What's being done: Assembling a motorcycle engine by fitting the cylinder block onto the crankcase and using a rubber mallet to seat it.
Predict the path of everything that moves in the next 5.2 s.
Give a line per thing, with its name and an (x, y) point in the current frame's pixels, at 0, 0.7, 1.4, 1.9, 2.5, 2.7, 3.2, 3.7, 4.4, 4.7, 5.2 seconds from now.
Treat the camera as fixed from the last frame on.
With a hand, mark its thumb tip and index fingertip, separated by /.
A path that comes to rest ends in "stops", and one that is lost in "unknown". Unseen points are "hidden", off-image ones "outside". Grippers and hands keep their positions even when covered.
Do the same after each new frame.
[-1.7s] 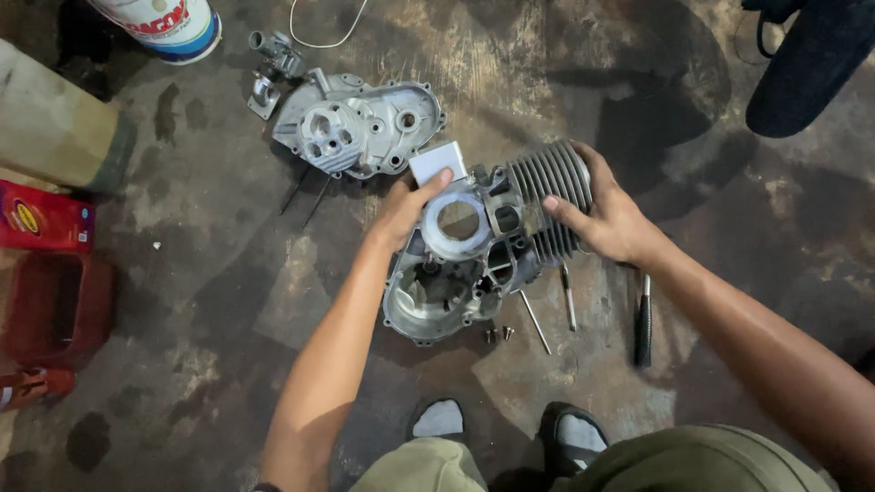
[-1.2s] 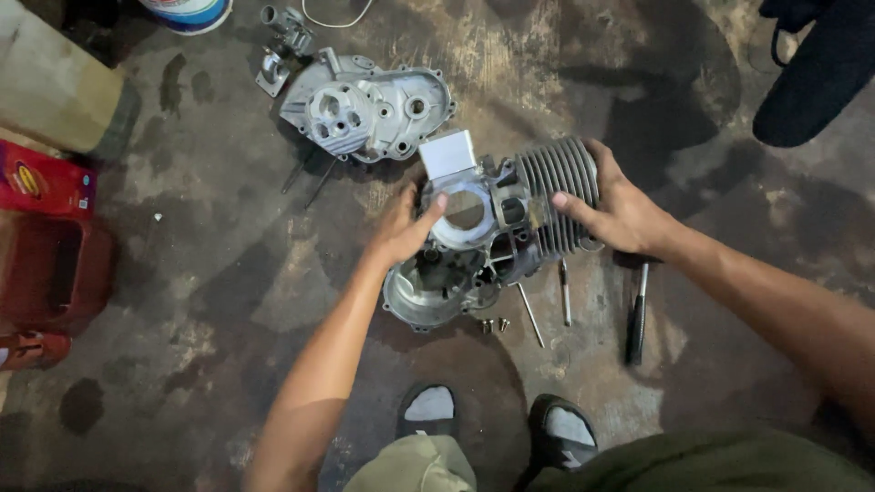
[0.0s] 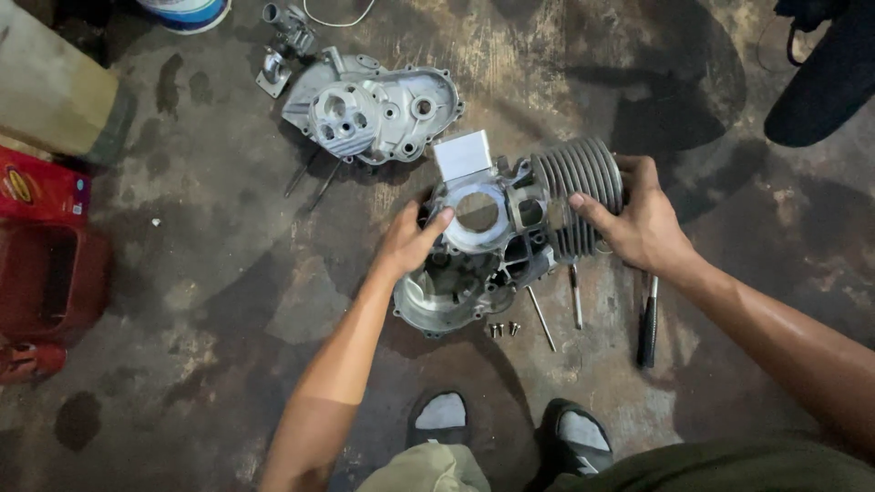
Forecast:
silver engine crankcase: (469, 245) (470, 253) (483, 216) (483, 225) (476, 229) (479, 235) (484, 244) (467, 242) stops
finned cylinder block: (580, 197) (588, 213) (605, 219) (594, 231) (596, 238) (600, 244) (598, 253) (598, 248) (598, 248) hidden hidden
left hand: (462, 204)/(435, 203) (464, 222)/(447, 208) (480, 238)/(457, 178) (477, 252)/(470, 194) (474, 259)/(470, 196) (476, 263)/(472, 201) (483, 280)/(485, 213) (477, 284)/(469, 204) unknown
right hand: (573, 202)/(613, 169) (577, 217)/(617, 183) (593, 265)/(626, 216) (581, 275)/(617, 244) (588, 280)/(617, 236) (585, 285)/(617, 242) (584, 295)/(614, 252) (615, 263)/(632, 223) unknown

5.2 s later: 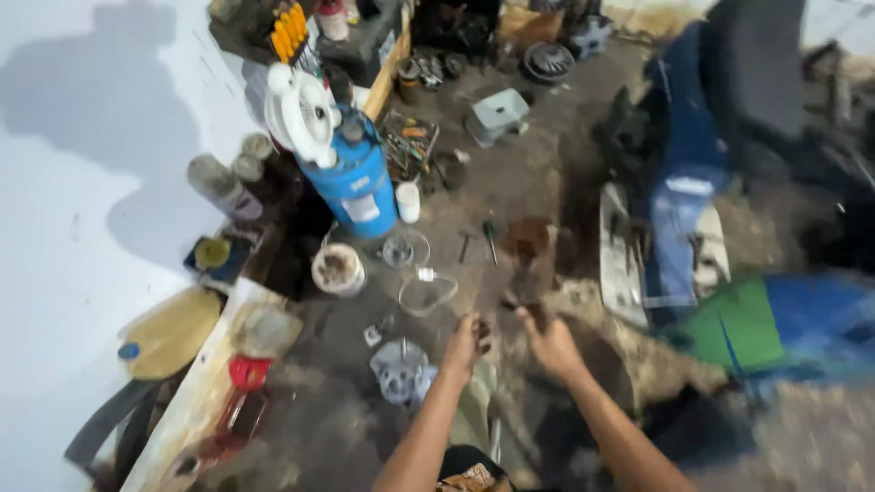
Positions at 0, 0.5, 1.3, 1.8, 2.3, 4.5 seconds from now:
left hand: (473, 311)/(481, 316) (450, 189)/(459, 201) (468, 66)/(466, 97) (435, 126)/(438, 137) (424, 156)/(417, 175) (425, 167)/(418, 175)
right hand: (519, 310)/(526, 323) (509, 147)/(518, 155) (486, 27)/(486, 34) (437, 73)/(442, 79) (420, 124)/(420, 125) (420, 144)/(421, 141)

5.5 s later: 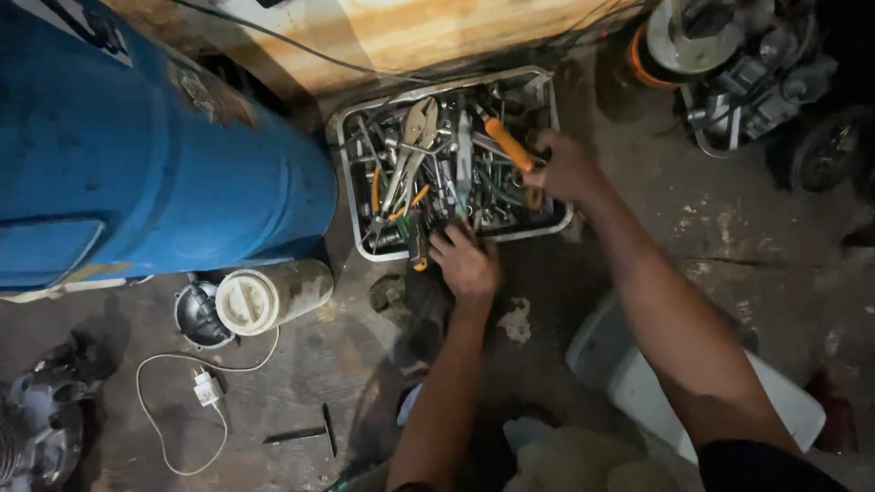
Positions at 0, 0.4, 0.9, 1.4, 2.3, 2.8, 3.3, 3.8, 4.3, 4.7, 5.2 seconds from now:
orange-handled pliers: (507, 142) (510, 142) (507, 145) (497, 165) hidden hidden hidden hidden hidden hidden hidden
left hand: (496, 247)/(456, 231) (478, 241)/(450, 229) (492, 205)/(452, 194) (475, 223)/(449, 217) unknown
right hand: (519, 183)/(541, 154) (521, 180)/(542, 151) (523, 187)/(540, 159) (519, 225)/(529, 180) unknown

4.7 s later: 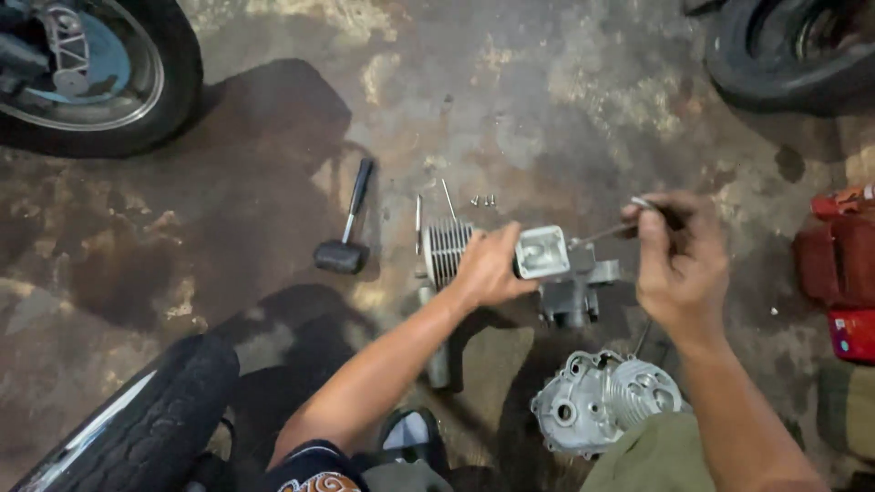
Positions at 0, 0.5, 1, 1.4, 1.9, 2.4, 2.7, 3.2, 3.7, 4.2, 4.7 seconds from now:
L-shaped metal wrench: (612, 228) (607, 246) (614, 247) (591, 252) (577, 261) (582, 257) (593, 247) (592, 256) (595, 261) (614, 253) (649, 248)
left hand: (539, 281)/(519, 233) (543, 302)/(532, 252) (545, 301)/(535, 251) (545, 301)/(534, 252) (548, 300)/(535, 255) (546, 300)/(537, 252) (543, 301)/(534, 253) (545, 296)/(533, 252) (548, 301)/(533, 254) (541, 287)/(517, 227) (530, 266)/(495, 209)
right hand: (646, 218)/(655, 201) (653, 232)/(653, 227) (655, 231)/(659, 229) (617, 238)/(616, 235) (590, 255)/(587, 253) (589, 256)/(598, 256) (586, 244)/(601, 219) (592, 248)/(623, 249) (583, 259)/(593, 256) (609, 255)/(630, 248) (629, 250)/(649, 245)

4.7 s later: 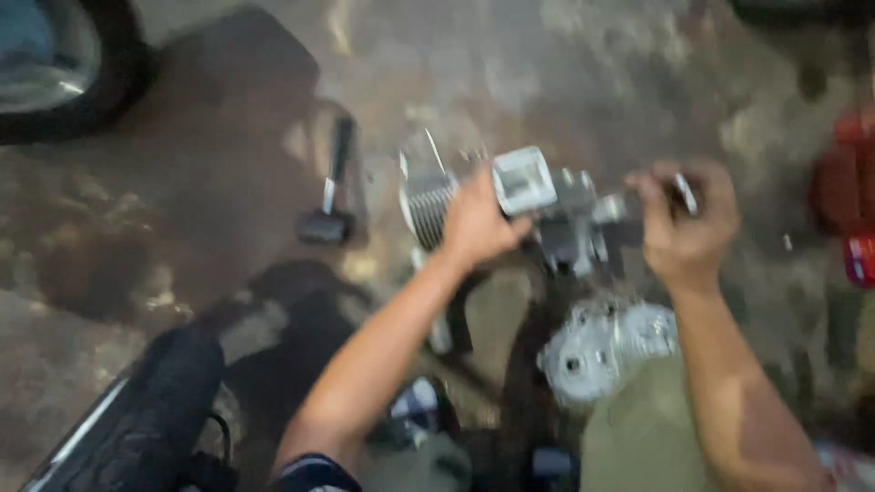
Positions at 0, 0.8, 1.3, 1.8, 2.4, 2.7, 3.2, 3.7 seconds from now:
finned cylinder block: (429, 209) (509, 183) hidden hidden hidden hidden hidden hidden
L-shaped metal wrench: (670, 189) outside hidden hidden hidden hidden hidden hidden
left hand: (531, 221)/(489, 160) (633, 208)/(557, 163) unknown
right hand: (646, 194)/(670, 185) outside unknown

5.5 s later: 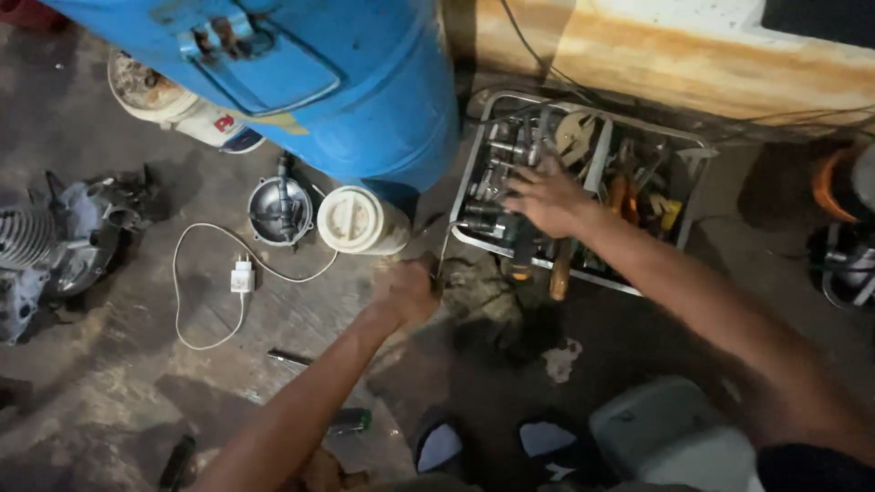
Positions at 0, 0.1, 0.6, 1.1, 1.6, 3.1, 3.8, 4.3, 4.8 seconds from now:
L-shaped metal wrench: (443, 254) (440, 250) (445, 255) (451, 252) (454, 244) hidden hidden hidden outside
black screwdriver with orange cap: (524, 250) (537, 252) (547, 255) (507, 251) (519, 254) (519, 254) hidden hidden hidden
left hand: (440, 291)/(426, 274) (437, 293)/(421, 277) (444, 298)/(422, 268) (442, 291)/(438, 269) (458, 270)/(446, 257) (500, 216)/(486, 220) (505, 320)/(506, 317) unknown
right hand: (515, 208)/(501, 201) (530, 210)/(513, 208) (533, 206)/(524, 208) (509, 212)/(506, 206) (503, 197)/(507, 176) (546, 195)/(564, 193) (486, 256)/(510, 252) unknown

